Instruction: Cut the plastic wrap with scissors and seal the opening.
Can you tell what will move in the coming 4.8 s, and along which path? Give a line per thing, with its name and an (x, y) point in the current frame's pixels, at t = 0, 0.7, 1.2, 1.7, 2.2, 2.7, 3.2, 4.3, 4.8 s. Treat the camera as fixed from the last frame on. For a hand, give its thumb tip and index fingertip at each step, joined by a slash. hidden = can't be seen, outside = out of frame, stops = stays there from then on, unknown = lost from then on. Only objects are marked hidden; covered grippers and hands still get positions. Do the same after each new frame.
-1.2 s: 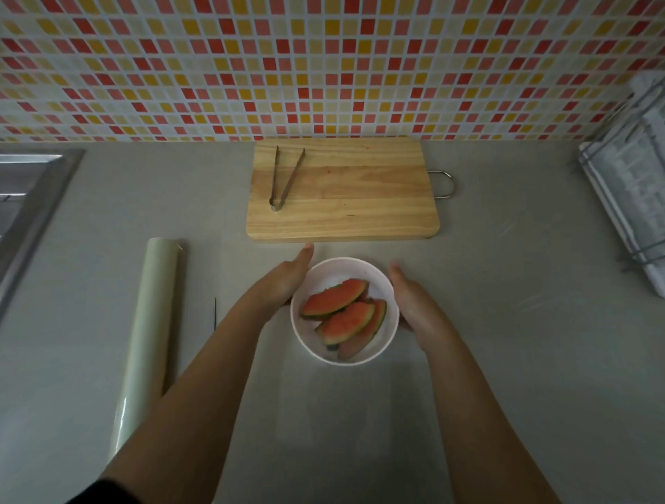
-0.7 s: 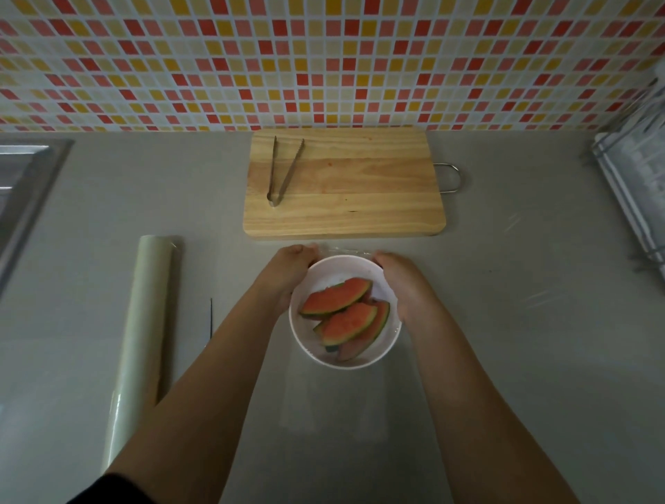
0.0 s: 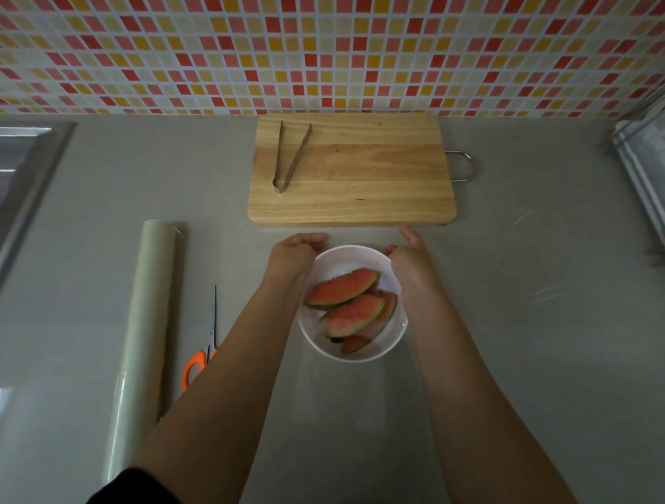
white bowl of watermelon slices covered in plastic wrap: (353, 303) (353, 304) (354, 304) (353, 304) (354, 303) (358, 304) (350, 303) (343, 276) (350, 271)
left hand: (309, 259)/(328, 241) (268, 237)/(284, 224) (302, 240)/(342, 252) (278, 239)/(311, 237) (319, 238)/(348, 262) (312, 239)/(315, 289) (297, 323)/(323, 295) (277, 243)/(319, 243) (297, 227)/(339, 245)
right hand: (397, 257)/(401, 225) (449, 254)/(430, 236) (421, 259)/(365, 262) (432, 255)/(399, 237) (405, 228)/(348, 255) (397, 222)/(384, 255) (404, 233)/(366, 270) (402, 257)/(360, 258) (411, 250)/(364, 249)

